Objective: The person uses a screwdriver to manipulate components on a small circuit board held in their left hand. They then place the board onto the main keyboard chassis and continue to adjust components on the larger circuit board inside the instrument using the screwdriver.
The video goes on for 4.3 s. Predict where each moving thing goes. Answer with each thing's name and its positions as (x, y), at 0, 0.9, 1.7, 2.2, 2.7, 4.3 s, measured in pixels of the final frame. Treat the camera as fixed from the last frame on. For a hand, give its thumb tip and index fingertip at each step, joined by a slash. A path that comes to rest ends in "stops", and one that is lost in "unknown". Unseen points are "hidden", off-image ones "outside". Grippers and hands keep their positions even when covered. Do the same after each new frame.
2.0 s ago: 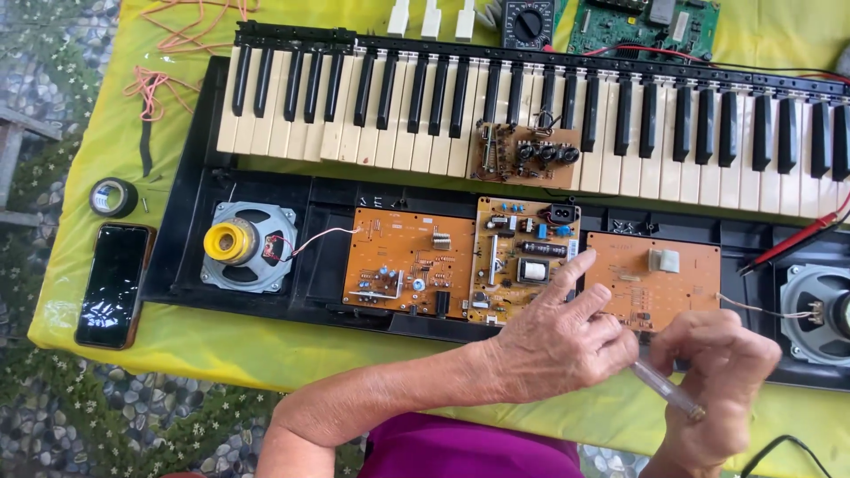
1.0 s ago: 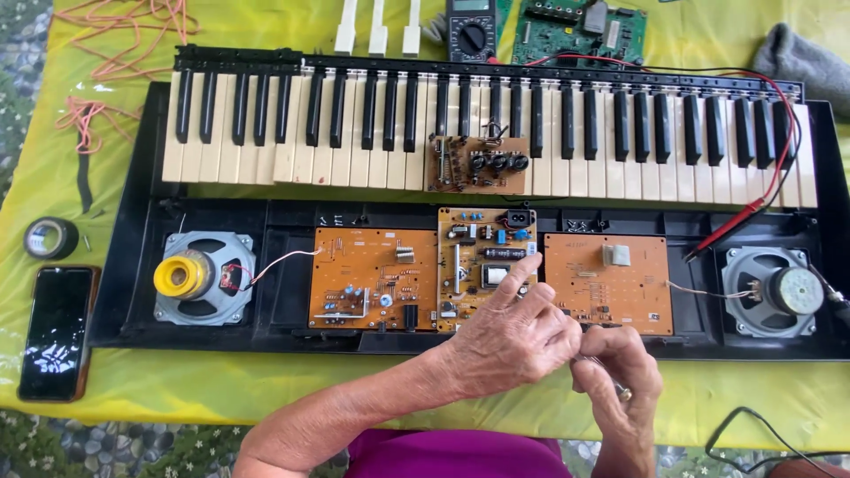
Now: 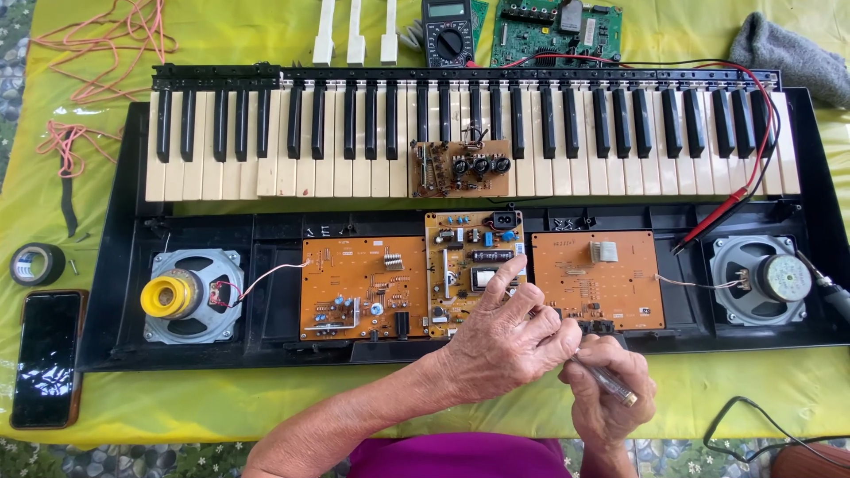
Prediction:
clear-handled tester screwdriver with brass cap: (595, 372) (599, 373) (597, 385) (597, 387) (619, 379) (702, 368)
left hand: (563, 320)/(567, 325) (568, 320)/(571, 325) (572, 333)/(572, 334) (570, 337)/(569, 337) (571, 357)/(595, 336) unknown
right hand: (571, 368)/(583, 355) (578, 365)/(587, 355) (578, 375)/(583, 364) (576, 377)/(580, 366) (616, 378)/(623, 374) (684, 384)/(707, 390)

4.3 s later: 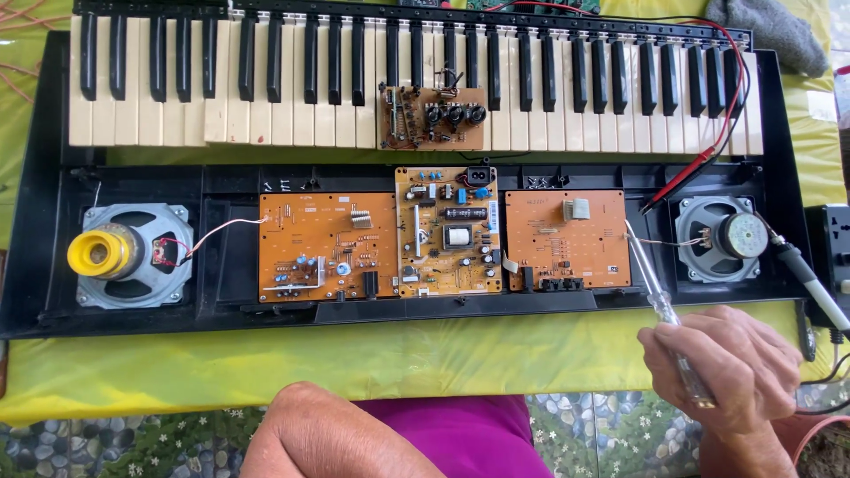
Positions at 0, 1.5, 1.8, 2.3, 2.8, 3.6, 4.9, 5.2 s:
clear-handled tester screwdriver with brass cap: (664, 312) (610, 232) (533, 159) (498, 119) (499, 103) (503, 99) (484, 82) (495, 76)
right hand: (646, 328)/(667, 333) (606, 239)/(623, 240) (515, 160)/(525, 153) (480, 112)/(486, 105) (480, 94)/(486, 88) (490, 86)/(492, 89) (477, 69)/(482, 73) (482, 61)/(490, 70)

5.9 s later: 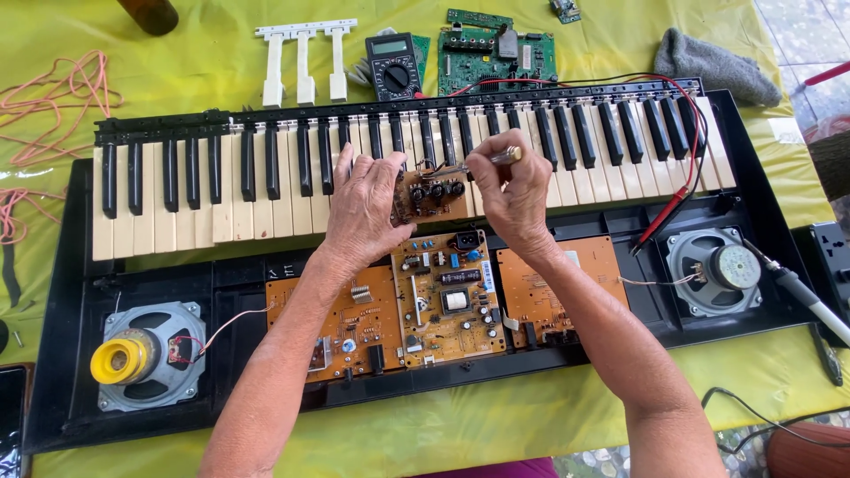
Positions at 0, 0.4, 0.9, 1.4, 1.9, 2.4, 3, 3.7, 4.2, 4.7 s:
clear-handled tester screwdriver with brass cap: (478, 162) (452, 129) (431, 111) (422, 172) (509, 181) (521, 259) (540, 250) (546, 254) (530, 259) (529, 257)
left hand: (410, 230)/(403, 158) (413, 227)/(403, 158) (413, 231)/(402, 160) (411, 230)/(401, 166) (407, 229)/(401, 162) (406, 231)/(408, 143) (453, 261)/(453, 259) (443, 250)/(450, 247) stops
right hand: (469, 151)/(481, 156) (434, 118)/(449, 118) (416, 96)/(422, 97) (401, 173)/(413, 171) (478, 183)/(487, 180) (507, 255)/(514, 253) (529, 242)/(537, 243) (529, 246)/(534, 246) (514, 254)/(521, 251) (516, 254)/(521, 252)

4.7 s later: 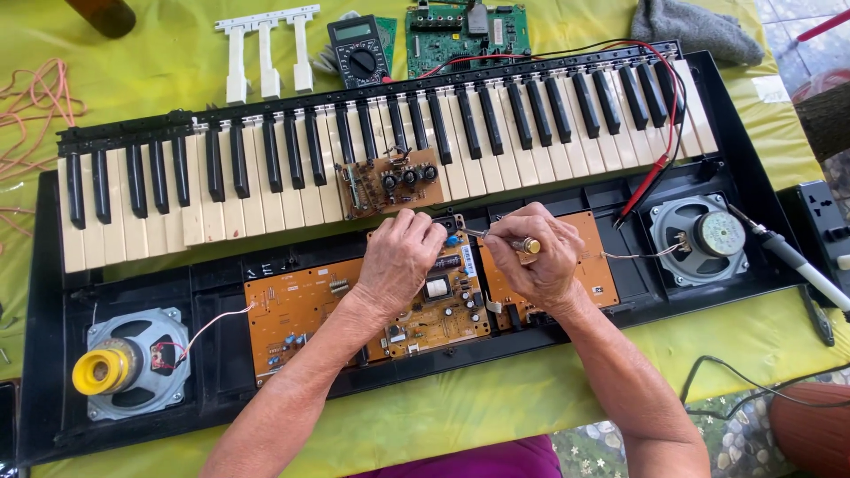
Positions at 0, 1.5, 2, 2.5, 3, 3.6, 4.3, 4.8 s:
clear-handled tester screwdriver with brass cap: (502, 239) (483, 241) (488, 223) (491, 224) (491, 226) (510, 234) (513, 235) (515, 224)
left hand: (422, 235)/(433, 233) (425, 244)/(427, 242) (431, 249)/(429, 253) (422, 226)/(428, 234) (425, 229)/(430, 235) (433, 243)/(434, 232) (50, 279)/(122, 209) (405, 267)/(401, 252)
right hand: (488, 237)/(494, 234) (460, 239)/(467, 233) (468, 221)/(478, 217) (469, 223)/(480, 222) (470, 223)/(483, 224) (510, 217)/(516, 227) (507, 218)/(518, 227) (514, 221)/(516, 215)

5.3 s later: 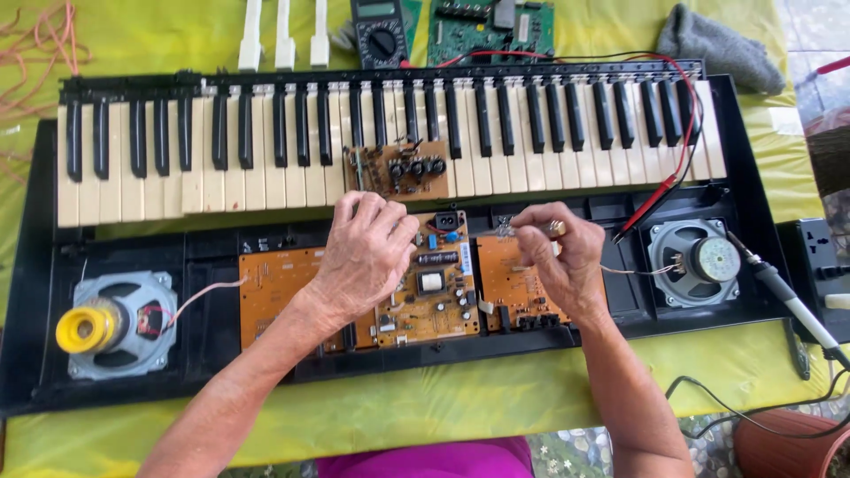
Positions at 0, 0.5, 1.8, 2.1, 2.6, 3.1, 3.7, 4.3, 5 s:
clear-handled tester screwdriver with brass cap: (534, 230) (518, 234) (500, 247) (505, 244) (496, 254) stops
left hand: (406, 246)/(408, 229) (424, 234)/(431, 230) (437, 228)/(434, 231) (430, 224)/(429, 226) (430, 218)/(428, 223) (434, 222)/(431, 229) (428, 230)/(432, 225) (394, 231)/(401, 221) (408, 320)/(381, 263)
right hand: (520, 225)/(515, 224) (512, 233)/(507, 231) (489, 248)/(496, 237) (487, 247)/(496, 234) (482, 257)/(487, 242) (482, 250)/(492, 235) (487, 246)/(495, 235) (487, 252)/(493, 238) (494, 255)/(495, 243)

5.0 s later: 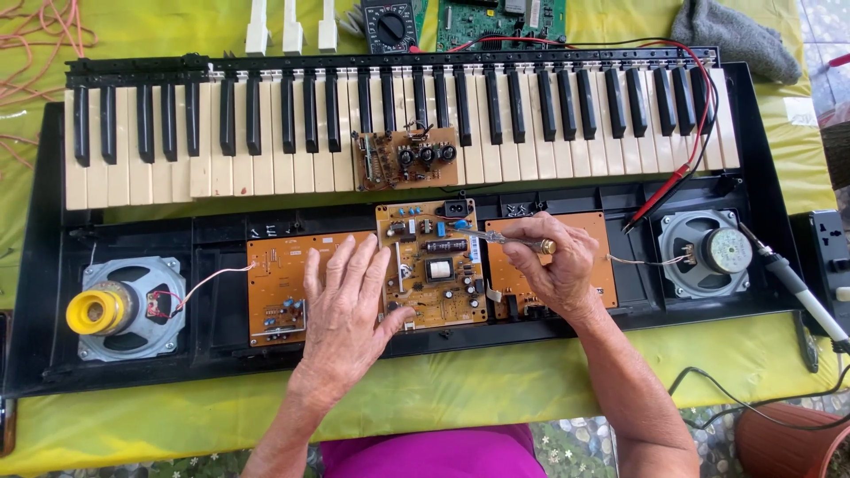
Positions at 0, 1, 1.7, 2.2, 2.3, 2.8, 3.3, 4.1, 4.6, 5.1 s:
clear-handled tester screwdriver with brass cap: (505, 239) (521, 210) (516, 197) (539, 202) (463, 226) (498, 284) (447, 295) stops
left hand: (414, 308)/(387, 250) (421, 297)/(396, 244) (419, 295)/(397, 243) (423, 297)/(396, 241) (423, 297)/(394, 240) (353, 277)/(377, 279) (393, 277)/(400, 256) (390, 279)/(398, 256) (385, 284)/(398, 257) (385, 286)/(398, 258)
right hand: (502, 243)/(503, 231) (442, 226)/(440, 217) (444, 212)/(437, 214) (441, 218)/(449, 208) (445, 231)/(449, 219) (479, 303)/(479, 270) (433, 309)/(433, 284) (428, 306)/(431, 285) (430, 302)/(433, 282) (435, 305)/(435, 288)

